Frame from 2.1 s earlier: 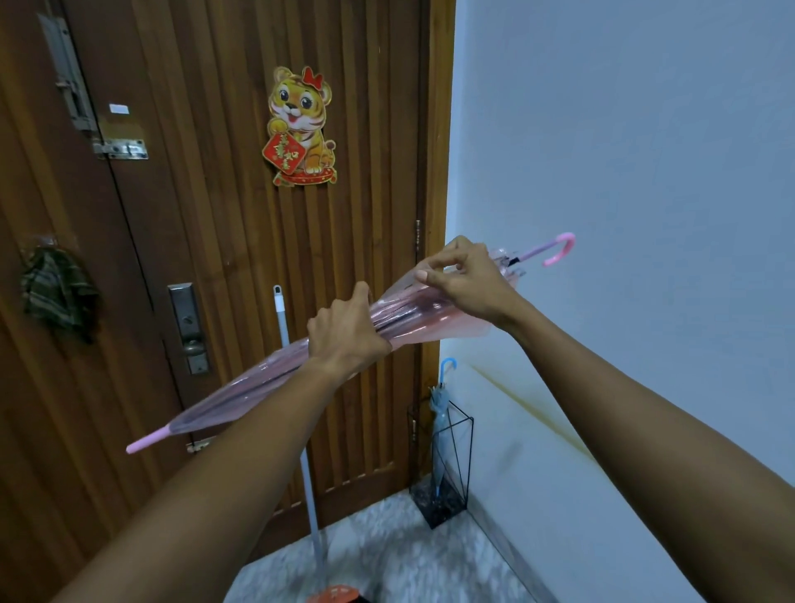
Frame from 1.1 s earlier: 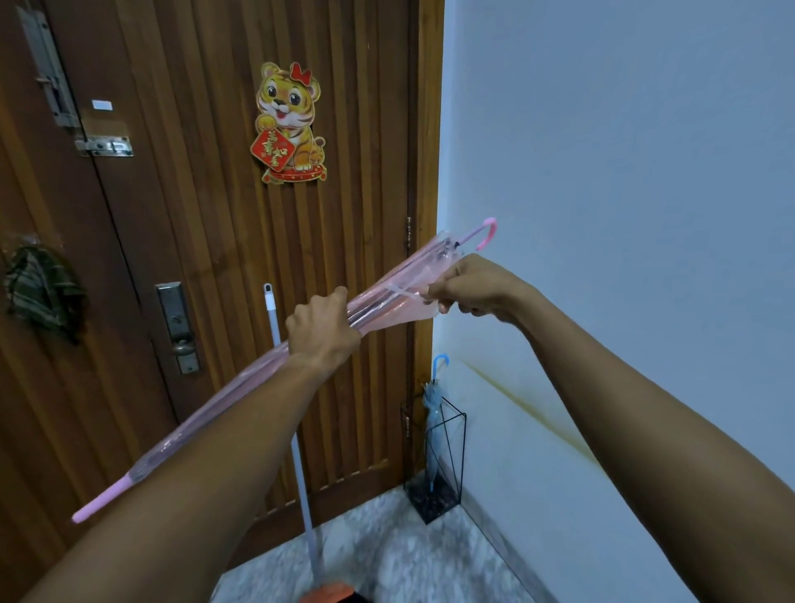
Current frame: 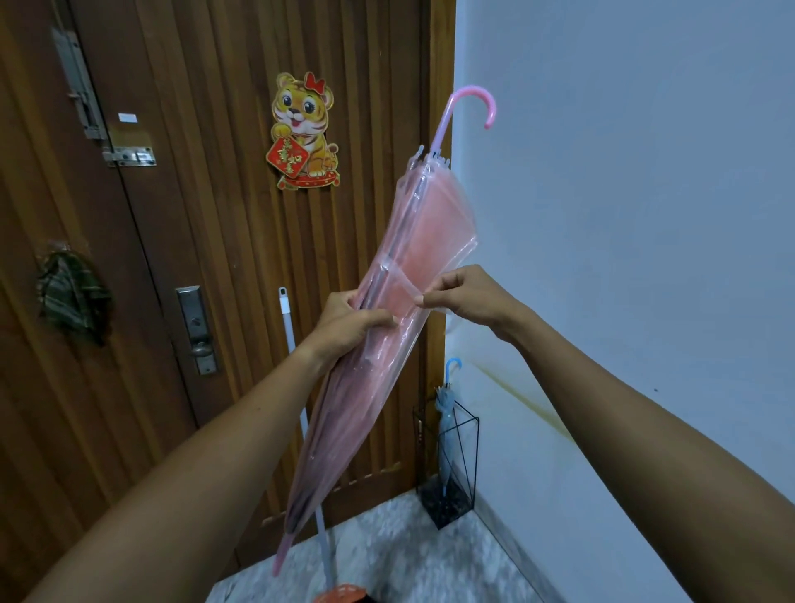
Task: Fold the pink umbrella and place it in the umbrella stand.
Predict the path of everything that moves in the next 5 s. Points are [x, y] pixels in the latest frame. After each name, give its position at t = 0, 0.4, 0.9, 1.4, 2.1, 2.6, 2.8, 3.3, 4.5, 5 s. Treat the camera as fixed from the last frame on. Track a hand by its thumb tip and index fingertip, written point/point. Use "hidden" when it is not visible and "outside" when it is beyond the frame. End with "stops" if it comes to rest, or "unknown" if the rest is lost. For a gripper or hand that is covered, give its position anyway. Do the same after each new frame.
pink umbrella: [379, 336] [381, 333] [384, 338] [377, 327] [366, 334] [388, 336] [397, 324] [381, 317] [387, 315] [393, 309]
left hand: [398, 322]/[393, 306] [395, 319]/[396, 309] [390, 325]/[412, 312] [395, 321]/[380, 302] [387, 314]/[383, 304] [416, 318]/[431, 318] [430, 319]/[409, 293] [409, 307]/[409, 289] [390, 263]/[410, 270] [424, 297]/[431, 275]
right hand: [417, 302]/[427, 308] [419, 278]/[447, 288] [412, 271]/[407, 268] [392, 265]/[416, 295] [420, 275]/[424, 291] [423, 270]/[436, 282] [420, 276]/[427, 287] [413, 264]/[423, 286] [427, 262]/[424, 275] [424, 263]/[432, 267]

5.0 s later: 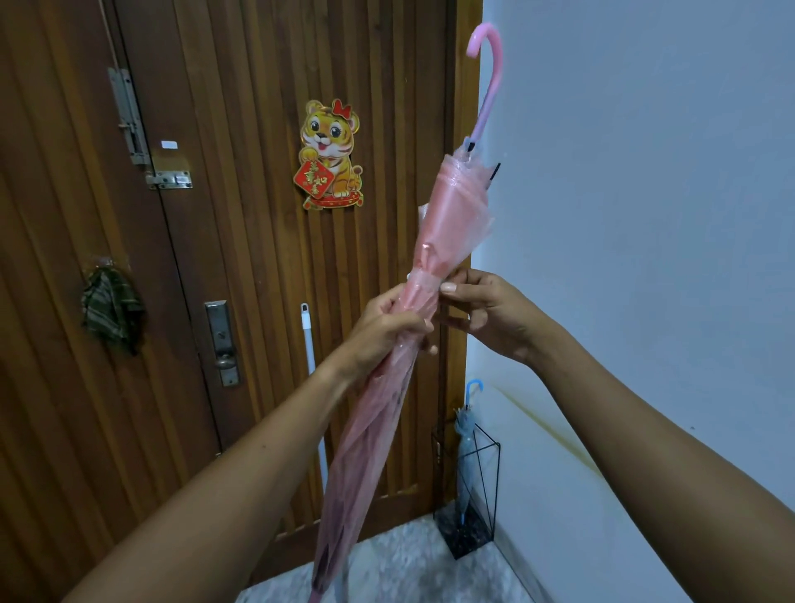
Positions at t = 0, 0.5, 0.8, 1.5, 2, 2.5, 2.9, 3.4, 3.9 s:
pink umbrella: [401, 336] [405, 337] [403, 338] [392, 342] [393, 342] [406, 339] [436, 334] [475, 332] [454, 308]
left hand: [433, 326]/[442, 303] [405, 289]/[423, 292] [415, 284]/[421, 298] [426, 306]/[408, 290] [411, 305]/[417, 310] [398, 294]/[413, 288] [427, 292]/[442, 288] [461, 291]/[472, 288] [442, 278]/[453, 276]
right hand: [435, 291]/[442, 295] [431, 283]/[430, 291] [433, 277]/[441, 289] [432, 287]/[435, 283] [422, 288]/[417, 286] [423, 285]/[426, 281] [455, 284]/[458, 283] [483, 283]/[479, 284] [462, 271]/[463, 266]

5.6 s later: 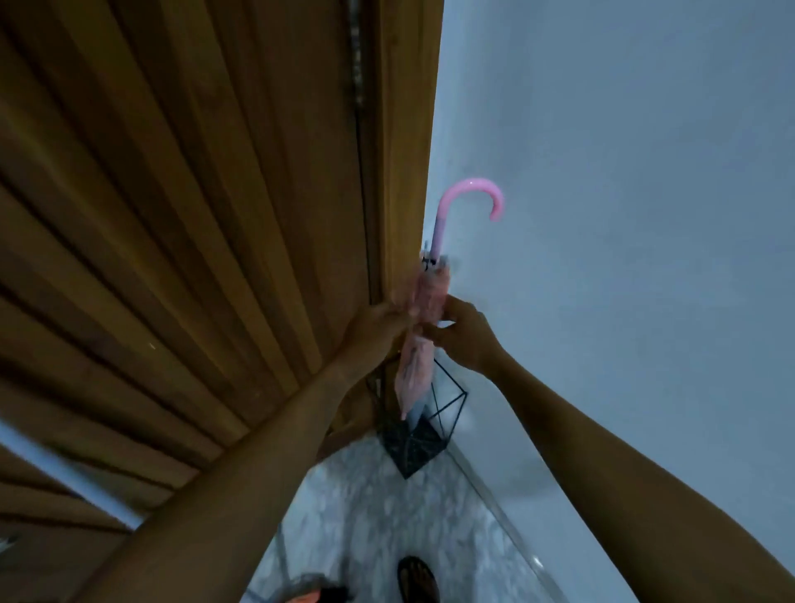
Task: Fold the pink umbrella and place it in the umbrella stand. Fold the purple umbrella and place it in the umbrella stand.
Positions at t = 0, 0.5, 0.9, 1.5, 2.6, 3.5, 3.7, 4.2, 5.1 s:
pink umbrella: [422, 321] [400, 387] stops
right hand: [415, 327]/[420, 312] [397, 379]/[402, 368] unknown

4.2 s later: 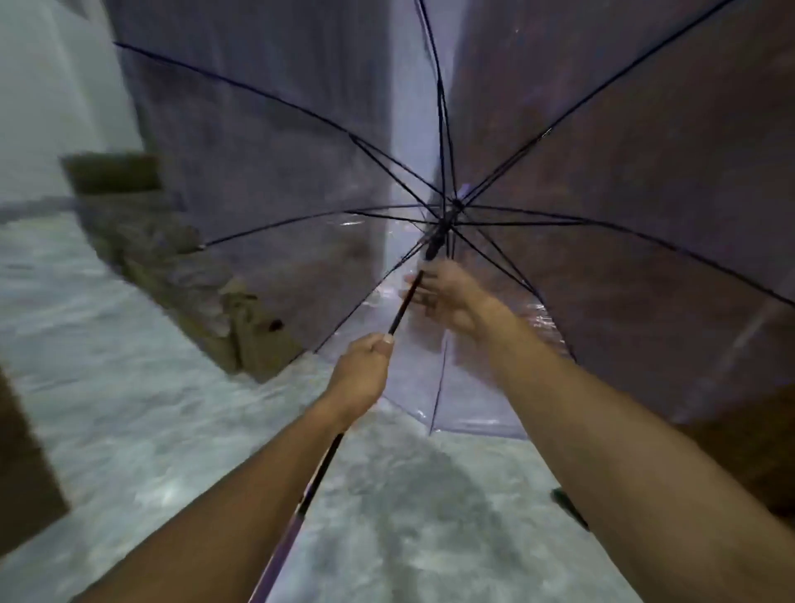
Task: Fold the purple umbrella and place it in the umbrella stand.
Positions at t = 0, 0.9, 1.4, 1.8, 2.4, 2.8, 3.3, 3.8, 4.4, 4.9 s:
purple umbrella: [443, 230] outside outside outside outside outside outside outside outside outside
left hand: [385, 334]/[382, 363] outside outside outside outside outside outside outside outside outside
right hand: [415, 273]/[413, 277] outside outside outside outside outside outside outside outside outside

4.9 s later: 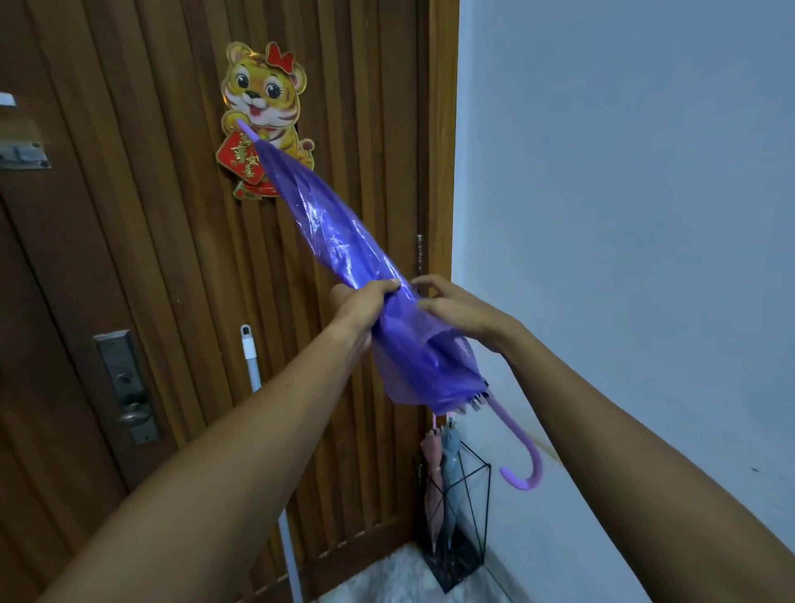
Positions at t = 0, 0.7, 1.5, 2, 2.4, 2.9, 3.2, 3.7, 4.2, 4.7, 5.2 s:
purple umbrella: [383, 292] [370, 333] [344, 348] [319, 361] [326, 361] [360, 358] [374, 357] [349, 345] [356, 332] [357, 342] [343, 347]
left hand: [402, 284]/[378, 284] [397, 359]/[391, 293] [377, 352]/[369, 336] [347, 345]/[344, 337] [350, 342]/[353, 331] [383, 334]/[406, 333] [387, 340]/[414, 349] [368, 325]/[369, 324] [371, 325]/[372, 316] [391, 317]/[370, 310] [368, 326]/[365, 323]
right hand: [410, 310]/[403, 297] [433, 339]/[419, 333] [392, 280]/[392, 293] [401, 300]/[392, 311] [403, 310]/[393, 322] [395, 289]/[385, 300] [397, 292]/[393, 280] [376, 280]/[394, 290] [384, 273]/[385, 268] [363, 276]/[387, 265] [380, 278]/[404, 291]

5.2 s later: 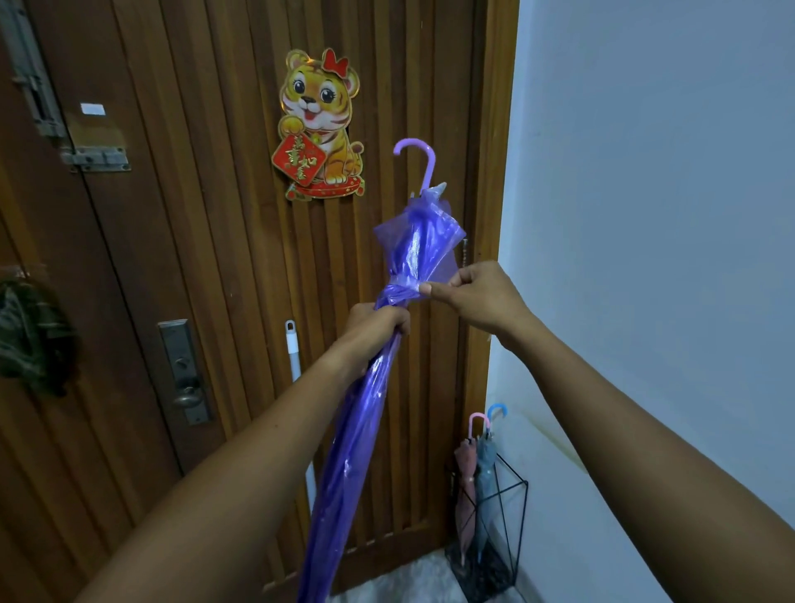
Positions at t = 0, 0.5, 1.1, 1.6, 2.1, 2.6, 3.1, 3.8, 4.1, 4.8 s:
purple umbrella: [379, 351] [393, 348] [393, 349] [404, 328] [401, 343] [398, 339] [406, 336] [416, 343] [433, 346] [511, 352]
left hand: [405, 332]/[403, 328] [427, 337]/[450, 348] [418, 347]/[414, 336] [422, 336]/[446, 336] [439, 322]/[406, 308] [412, 298]/[418, 290] [407, 297]/[424, 288] [431, 303]/[438, 291] [448, 313]/[455, 304] [505, 339]/[507, 333]
right hand: [420, 284]/[444, 298] [427, 284]/[425, 275] [414, 301]/[426, 310] [439, 278]/[438, 296] [414, 282]/[417, 297] [429, 282]/[423, 285] [438, 281]/[431, 275] [441, 287]/[437, 287] [456, 295]/[462, 289] [511, 352]/[515, 321]

